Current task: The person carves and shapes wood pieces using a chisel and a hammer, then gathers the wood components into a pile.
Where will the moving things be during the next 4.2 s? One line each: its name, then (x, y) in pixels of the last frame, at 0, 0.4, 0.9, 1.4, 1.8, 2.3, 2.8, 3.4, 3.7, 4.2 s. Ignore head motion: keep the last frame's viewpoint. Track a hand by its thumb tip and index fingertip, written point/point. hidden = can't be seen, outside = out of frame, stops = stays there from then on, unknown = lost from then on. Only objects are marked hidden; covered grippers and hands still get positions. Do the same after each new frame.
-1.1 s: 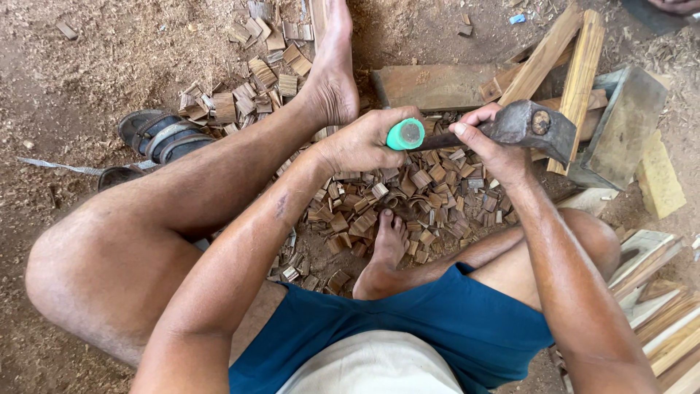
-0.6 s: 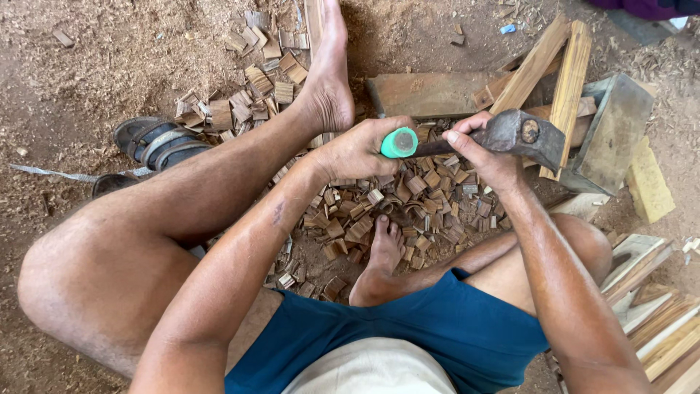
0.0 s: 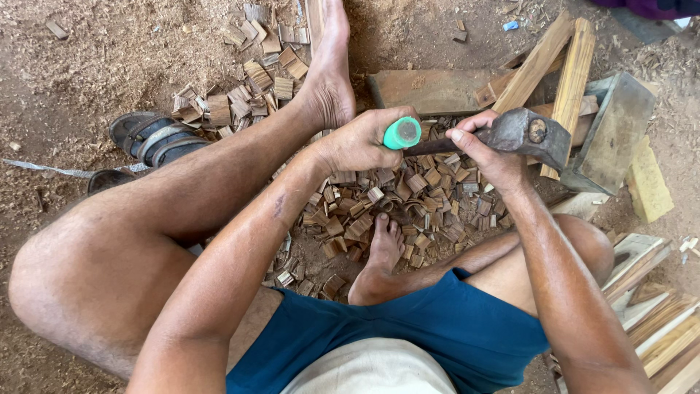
green-handled chisel: (401, 134) (405, 133) (406, 142) (401, 141) (392, 140) (391, 147) (387, 146) (375, 147) stops
iron-headed hammer: (522, 134) (518, 136) (518, 139) (514, 143) (564, 129) (563, 146) (532, 153) (448, 130) (591, 158) (580, 166)
left hand: (397, 162)/(419, 136) (399, 162)/(420, 138) (399, 170)/(423, 143) (397, 169)/(419, 144) (392, 168)/(406, 146) (389, 174)/(411, 148) (388, 175)/(404, 151) (382, 172)/(396, 150) stops
right hand: (456, 134)/(460, 134) (451, 137)/(457, 134) (450, 138)/(456, 137) (445, 145)/(451, 143) (464, 132)/(473, 133) (462, 129)/(466, 122) (457, 144)/(465, 118) (435, 152)/(437, 131) (457, 158)/(461, 143) (452, 156)/(463, 139)

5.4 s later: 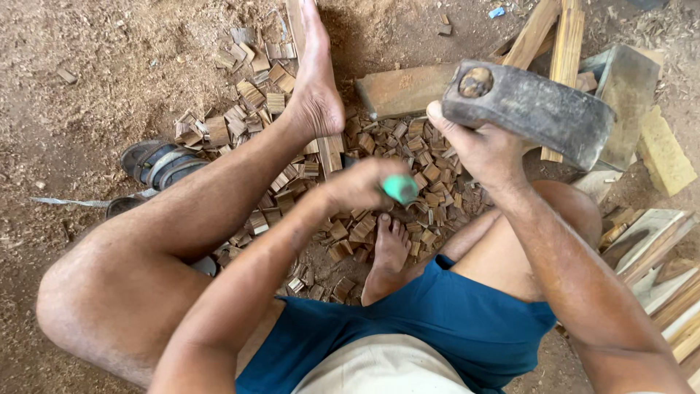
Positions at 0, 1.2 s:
green-handled chisel: (398, 188) (357, 145)
iron-headed hammer: (523, 112) (428, 139)
left hand: (394, 199)/(409, 181) (371, 171)/(389, 140)
right hand: (434, 117)/(447, 112) (403, 152)/(403, 135)

